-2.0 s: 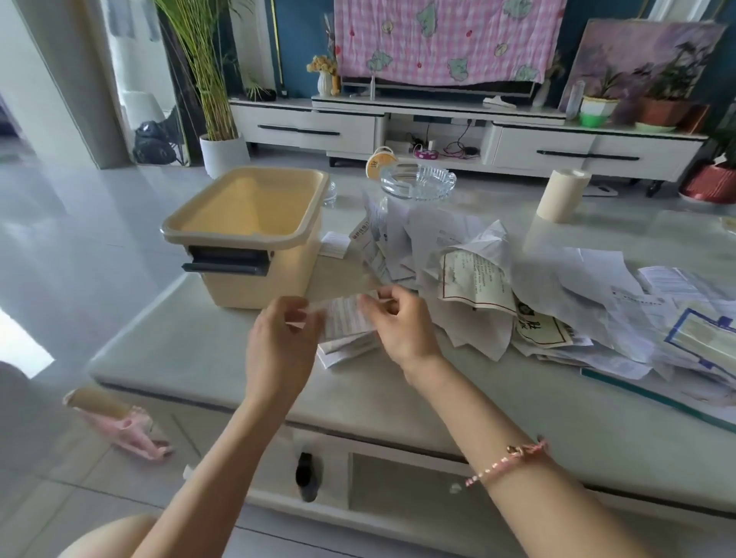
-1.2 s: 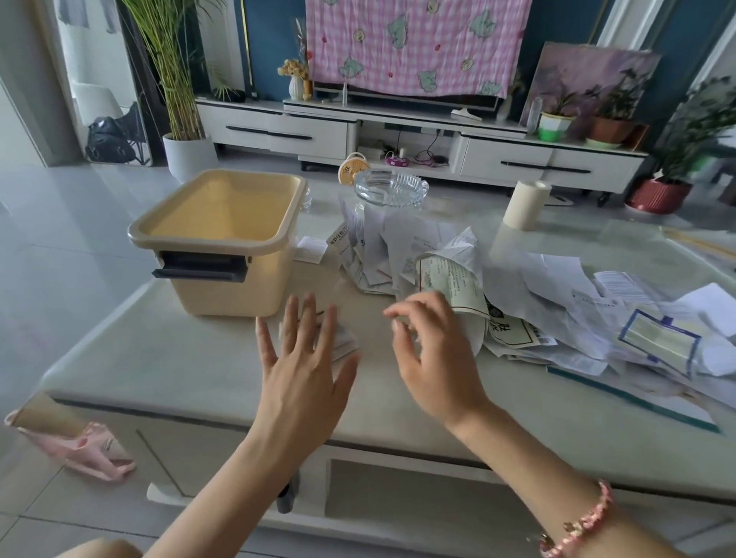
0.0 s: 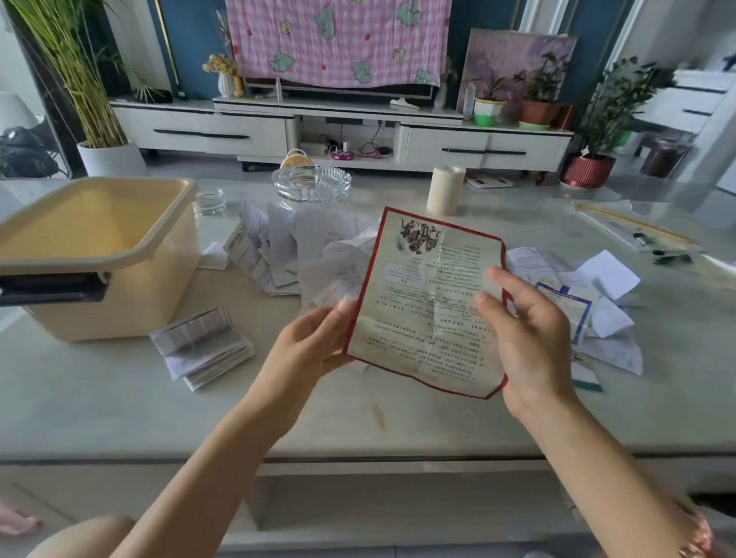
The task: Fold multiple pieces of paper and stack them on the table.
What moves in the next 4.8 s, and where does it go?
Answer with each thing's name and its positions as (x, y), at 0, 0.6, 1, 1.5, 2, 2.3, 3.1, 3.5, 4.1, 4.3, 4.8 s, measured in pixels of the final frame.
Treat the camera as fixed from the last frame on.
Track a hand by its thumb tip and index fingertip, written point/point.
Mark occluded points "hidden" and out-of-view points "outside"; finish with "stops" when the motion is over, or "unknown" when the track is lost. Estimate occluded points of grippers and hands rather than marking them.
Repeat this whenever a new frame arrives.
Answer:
small folded white printed leaflet: (194, 341) (194, 341) (194, 341) (194, 341) (194, 341) (194, 341) (194, 341) (194, 341) (199, 348) (179, 355) hidden
cream leaflet with red border: (428, 303) (432, 334) (427, 352) (423, 352) (420, 399) (395, 364) (348, 361) (306, 363) (260, 332) (216, 336) (220, 340)
left hand: (356, 296)/(371, 309) (398, 355)/(406, 345) (411, 335)/(399, 310) (371, 348)/(398, 345) (403, 390)/(409, 402) (372, 345)/(398, 369) (318, 306)/(328, 360) (270, 311)/(275, 359) (205, 362)/(214, 375) (198, 368)/(212, 365) (214, 369)/(217, 365)
right hand: (476, 292)/(491, 261) (410, 372)/(419, 286) (448, 333)/(428, 323) (442, 355)/(420, 338) (440, 342)/(416, 336) (408, 371)/(413, 353) (337, 350)/(354, 358) (321, 323)/(325, 361) (294, 331)/(270, 337) (245, 330)/(238, 317) (240, 332)/(245, 313)

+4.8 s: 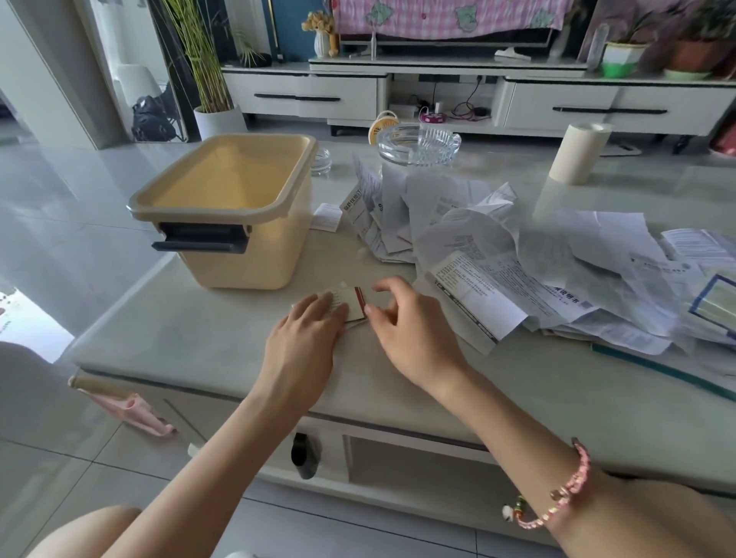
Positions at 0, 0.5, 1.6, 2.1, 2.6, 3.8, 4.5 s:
cream leaflet with red border: (347, 304) (342, 278) (318, 248) stops
white leaflet with bold black heading: (478, 296) (478, 296) (506, 334) (537, 342) (535, 383) (489, 354) (390, 335)
left hand: (335, 330)/(334, 326) (326, 307)/(328, 278) (489, 323)/(521, 333) (515, 343)/(532, 349) (537, 376)/(514, 353) (460, 319)/(486, 332) (358, 296)/(370, 321)
right hand: (367, 297)/(369, 278) (523, 344)/(519, 271) (574, 327)/(567, 339) (557, 348)/(555, 346) (581, 377)/(575, 396) (482, 348)/(488, 355) (400, 335)/(399, 328)

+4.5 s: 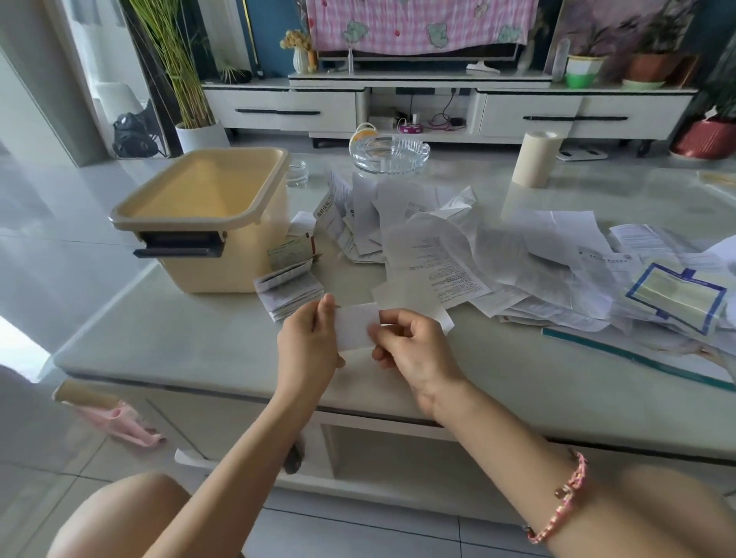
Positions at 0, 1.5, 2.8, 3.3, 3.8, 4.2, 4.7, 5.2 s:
white leaflet with bold black heading: (355, 326) (323, 324) stops
small thin off-white paper: (412, 298) (466, 332) (475, 355) (405, 337) (290, 318) (310, 294) stops
leaflet with blue border: (677, 297) (677, 297) (677, 297) (677, 297) (677, 297) (677, 297) (665, 283) (596, 310)
left hand: (327, 292)/(340, 316) (473, 335)/(464, 304) (456, 336)/(469, 347) (384, 324)/(394, 334) (296, 316)/(285, 304) (302, 291)/(305, 286) (432, 314)/(439, 313) (514, 324)/(521, 325)
right hand: (367, 327)/(366, 321) (462, 336)/(462, 343) (498, 350)/(476, 357) (418, 334)/(412, 327) (398, 331)/(388, 326) (447, 324)/(435, 320) (641, 292)/(654, 259) (732, 318)/(694, 287)

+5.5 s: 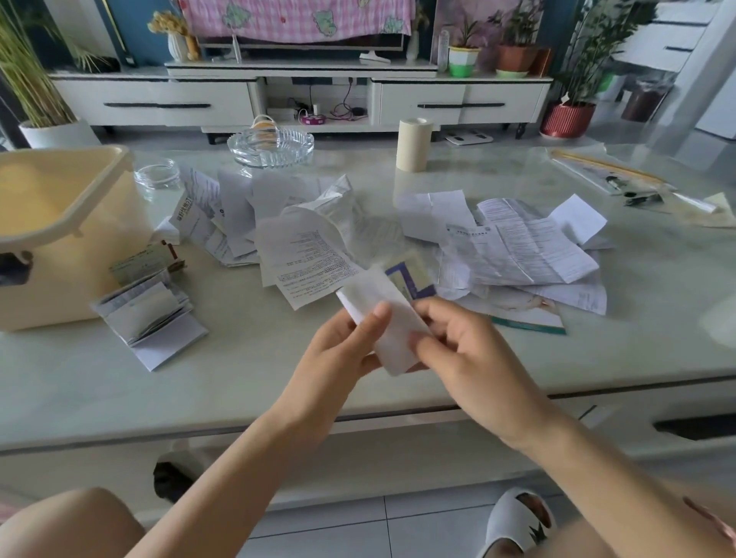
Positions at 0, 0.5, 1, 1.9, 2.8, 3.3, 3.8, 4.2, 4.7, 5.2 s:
leaflet with blue border: (389, 313) (374, 326) (387, 330) (302, 326) (152, 334) (156, 328) (161, 321) stops
left hand: (394, 304)/(407, 309) (367, 319)/(372, 304) (338, 310)/(373, 327) (277, 318)/(287, 332) (140, 327)/(102, 338) (198, 291)/(207, 299) (293, 304)/(300, 301) (322, 309)/(330, 315) (336, 326)/(348, 328) (337, 326)/(351, 331)
right hand: (407, 331)/(381, 324) (405, 318)/(408, 300) (410, 327)/(395, 316) (319, 315)/(305, 296) (289, 324)/(273, 319) (367, 278)/(362, 268) (385, 242)/(392, 228) (485, 276)/(478, 277) (477, 279)/(488, 257) (514, 284)/(509, 269)

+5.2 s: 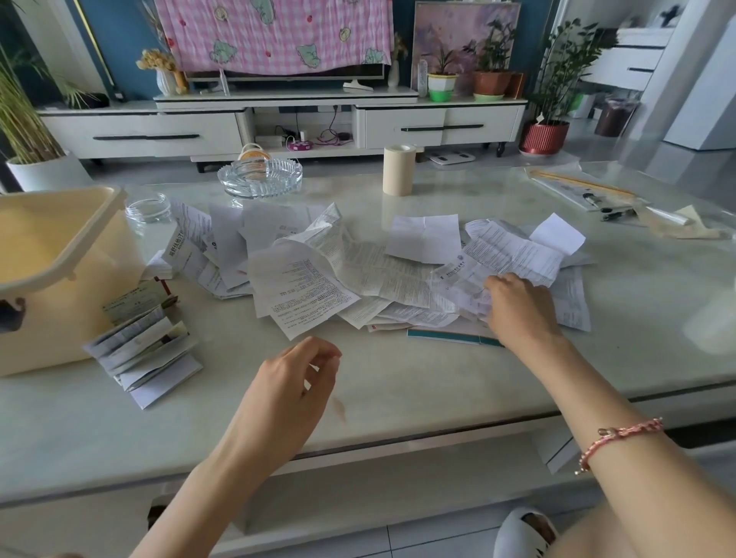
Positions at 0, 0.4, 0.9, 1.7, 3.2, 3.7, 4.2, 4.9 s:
large white leaflet with dense print: (500, 265) (506, 209) (511, 191) (348, 306) (376, 326) (376, 365) (335, 364) (348, 332)
white leaflet with small round logo: hidden (448, 322) (393, 327) (416, 395) stops
left hand: (332, 357)/(345, 362) (345, 317)/(364, 339) (358, 323)/(373, 327) (317, 305)/(330, 297) (329, 324)/(336, 315) (295, 291)/(362, 344) (294, 305)/(312, 319) (329, 327)/(336, 324)
right hand: (502, 304)/(496, 289) (521, 248)/(509, 227) (595, 203)/(606, 174) (438, 275)/(426, 262) (416, 313)/(399, 287) (420, 336)/(410, 354) (429, 320)/(406, 328) (378, 312)/(376, 313)

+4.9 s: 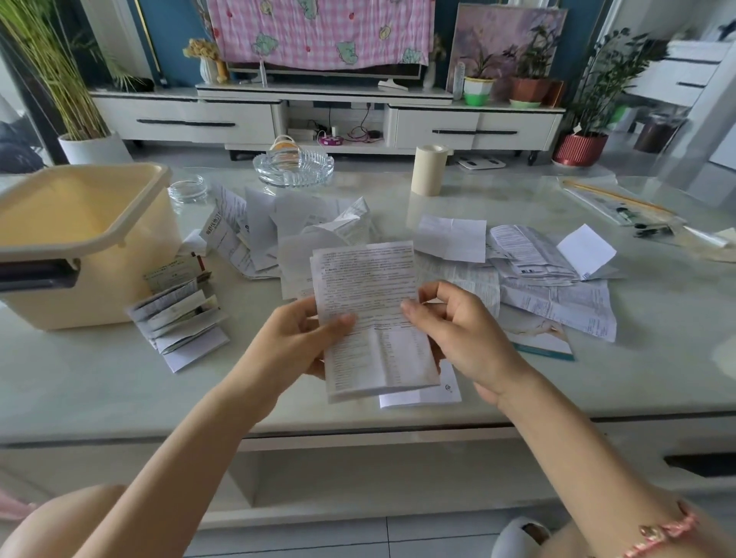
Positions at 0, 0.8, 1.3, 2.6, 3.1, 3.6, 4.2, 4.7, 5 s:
large white leaflet with dense print: (371, 319) (372, 357) (359, 330) (362, 316) (356, 330) (354, 328) (351, 330) (333, 341) (286, 316)
left hand: (355, 311)/(361, 310) (369, 337)/(381, 350) (359, 309)/(357, 325) (360, 301)/(370, 333) (324, 294)/(321, 335) (329, 291)/(328, 300) (313, 306)/(329, 319) (312, 289)/(301, 334) (243, 280)/(251, 329)
right hand: (402, 301)/(400, 303) (407, 318)/(385, 330) (386, 276)/(398, 317) (403, 266)/(401, 299) (396, 277)/(399, 278) (337, 321)/(326, 326) (339, 351)/(335, 338) (327, 306)/(326, 335) (301, 307)/(300, 321)

